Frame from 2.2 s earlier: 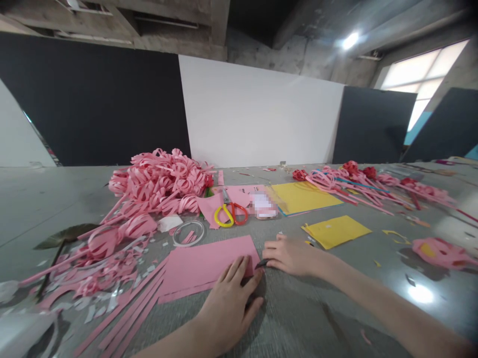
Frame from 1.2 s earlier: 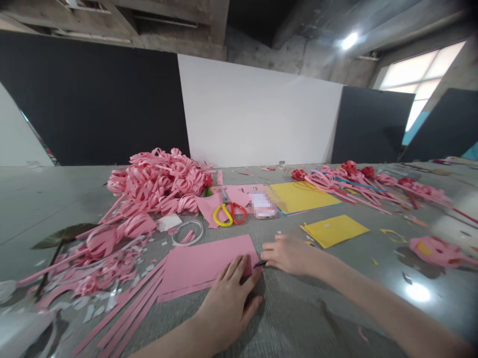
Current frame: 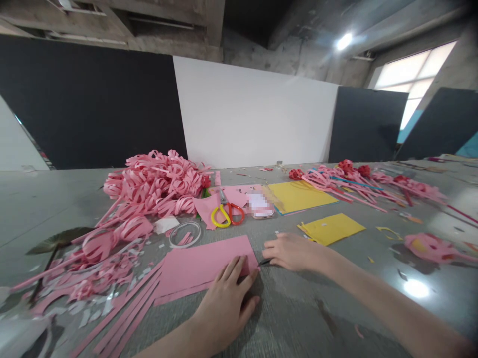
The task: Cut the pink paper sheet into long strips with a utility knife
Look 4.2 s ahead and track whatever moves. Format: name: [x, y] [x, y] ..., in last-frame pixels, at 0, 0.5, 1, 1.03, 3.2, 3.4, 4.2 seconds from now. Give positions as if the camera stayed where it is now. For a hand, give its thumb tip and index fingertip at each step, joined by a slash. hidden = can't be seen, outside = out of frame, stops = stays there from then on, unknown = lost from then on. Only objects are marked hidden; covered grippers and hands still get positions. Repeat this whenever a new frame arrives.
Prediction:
pink paper sheet: [206, 265] [206, 265] [216, 265] [218, 266] [218, 266] [218, 266] [250, 272]
yellow and black utility knife: [284, 257] [291, 251] [283, 243] [280, 240] [296, 260] stops
right hand: [270, 261]/[272, 262] [280, 255]/[279, 259] [275, 222]/[275, 230] [276, 218]/[274, 226] [283, 238]/[281, 232] [271, 242]/[266, 230] [247, 318]/[235, 293]

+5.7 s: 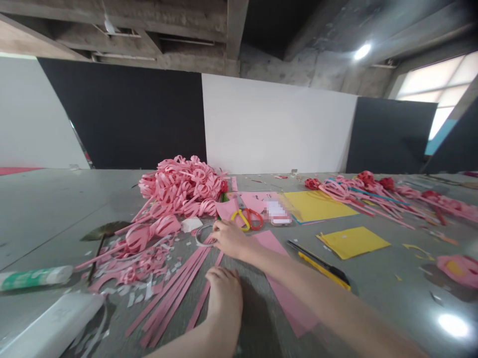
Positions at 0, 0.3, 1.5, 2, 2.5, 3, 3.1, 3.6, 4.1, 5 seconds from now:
pink paper sheet: [284, 276] [284, 276] [284, 276] [275, 273] [277, 273] [278, 275] [278, 273] [261, 269] stops
yellow and black utility knife: [322, 266] [322, 266] [322, 266] [322, 266] [322, 266] [314, 262] [313, 259] [335, 251] stops
long pink paper strip: [205, 291] [199, 287] [186, 285] hidden hidden hidden hidden hidden hidden hidden
left hand: [224, 281]/[225, 278] [221, 272]/[219, 271] [215, 264]/[209, 263] [255, 280]/[262, 267] [266, 293]/[271, 271] [265, 286]/[264, 286] [263, 287]/[263, 287] [260, 296]/[263, 288] [255, 285]/[260, 285] [240, 279]/[241, 286]
right hand: [215, 242]/[212, 242] [215, 239]/[212, 240] [217, 237]/[214, 235] [268, 293]/[256, 274] [290, 295]/[272, 289] [299, 263]/[290, 250] [307, 259]/[298, 248] [285, 259]/[282, 255] [272, 283]/[269, 283] [272, 279]/[283, 282]

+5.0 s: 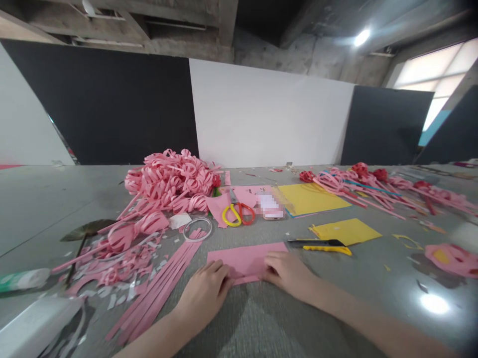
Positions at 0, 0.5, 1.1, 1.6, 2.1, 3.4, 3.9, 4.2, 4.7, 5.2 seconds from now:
left hand: [229, 276]/[230, 283] [228, 277]/[232, 278] [267, 338]/[260, 279] [265, 338]/[260, 278] [269, 335]/[263, 278] [272, 338]/[265, 278] unknown
right hand: [262, 274]/[273, 277] [263, 275]/[273, 275] [259, 275]/[268, 273] [269, 273]/[278, 275] [269, 274]/[277, 270] [273, 278]/[285, 269] [288, 273]/[297, 261] [298, 261]/[303, 255] [274, 282]/[276, 282] [263, 274]/[268, 278]

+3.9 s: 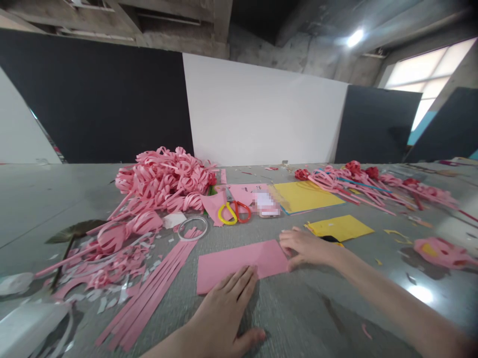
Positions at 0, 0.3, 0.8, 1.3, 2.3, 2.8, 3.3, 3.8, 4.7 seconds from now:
pink paper sheet: [242, 265] [243, 264] [244, 263] [247, 262] [246, 263] [247, 263] [247, 263] [248, 262] [255, 262]
yellow and black utility knife: [323, 241] [311, 239] [318, 244] stops
right hand: [284, 270]/[293, 258] [294, 258]/[299, 252] [270, 280]/[272, 280] [259, 272]/[264, 276] [257, 275]/[255, 257] [258, 272]/[254, 257] [259, 274]/[255, 257] [258, 272]/[254, 258] [259, 273]/[246, 266]

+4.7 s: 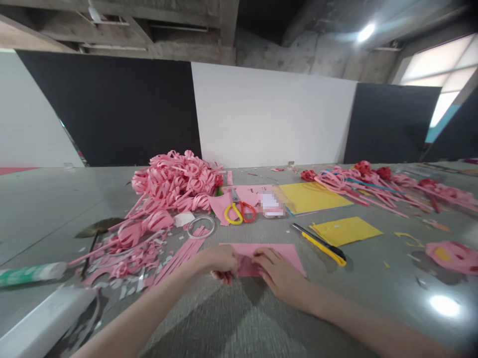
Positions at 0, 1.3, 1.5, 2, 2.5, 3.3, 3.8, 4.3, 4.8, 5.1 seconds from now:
pink paper sheet: [260, 260] [257, 259] [258, 260] [257, 259] [256, 260] [257, 260] [258, 259] [258, 275] [255, 280] [254, 281]
left hand: [242, 278]/[238, 278] [273, 322]/[255, 278] [273, 320]/[256, 276] [273, 322]/[256, 277] [273, 322]/[254, 276] [271, 320]/[255, 277] [271, 316]/[255, 274] [251, 282]/[253, 263] [244, 295]/[252, 291] [237, 294]/[250, 283]
right hand: [263, 270]/[251, 263] [260, 272]/[253, 266] [260, 272]/[253, 265] [279, 268]/[261, 258] [295, 262]/[271, 254] [313, 261]/[276, 249] [310, 255]/[276, 248] [276, 264]/[260, 269] [261, 297]/[258, 290] [260, 284]/[256, 283]

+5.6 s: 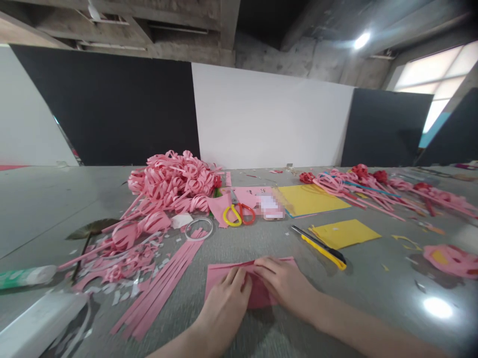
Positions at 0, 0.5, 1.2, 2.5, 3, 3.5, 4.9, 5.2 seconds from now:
pink paper sheet: [252, 282] [251, 283] [252, 282] [252, 281] [252, 281] [251, 287] [243, 288] [244, 289]
yellow and black utility knife: [321, 248] [321, 248] [321, 248] [283, 237] [289, 238] [293, 240] [292, 250] [290, 250]
left hand: [235, 290]/[251, 281] [232, 285]/[237, 275] [251, 308]/[262, 289] [242, 308]/[260, 287] [243, 309]/[261, 286] [254, 300]/[263, 294] [258, 288]/[272, 277] [259, 289]/[271, 277]
right hand: [262, 279]/[251, 274] [267, 272]/[263, 266] [288, 246]/[287, 243] [293, 243]/[280, 230] [293, 236]/[284, 229] [289, 230]/[281, 229] [277, 257]/[286, 254] [276, 257]/[285, 254]

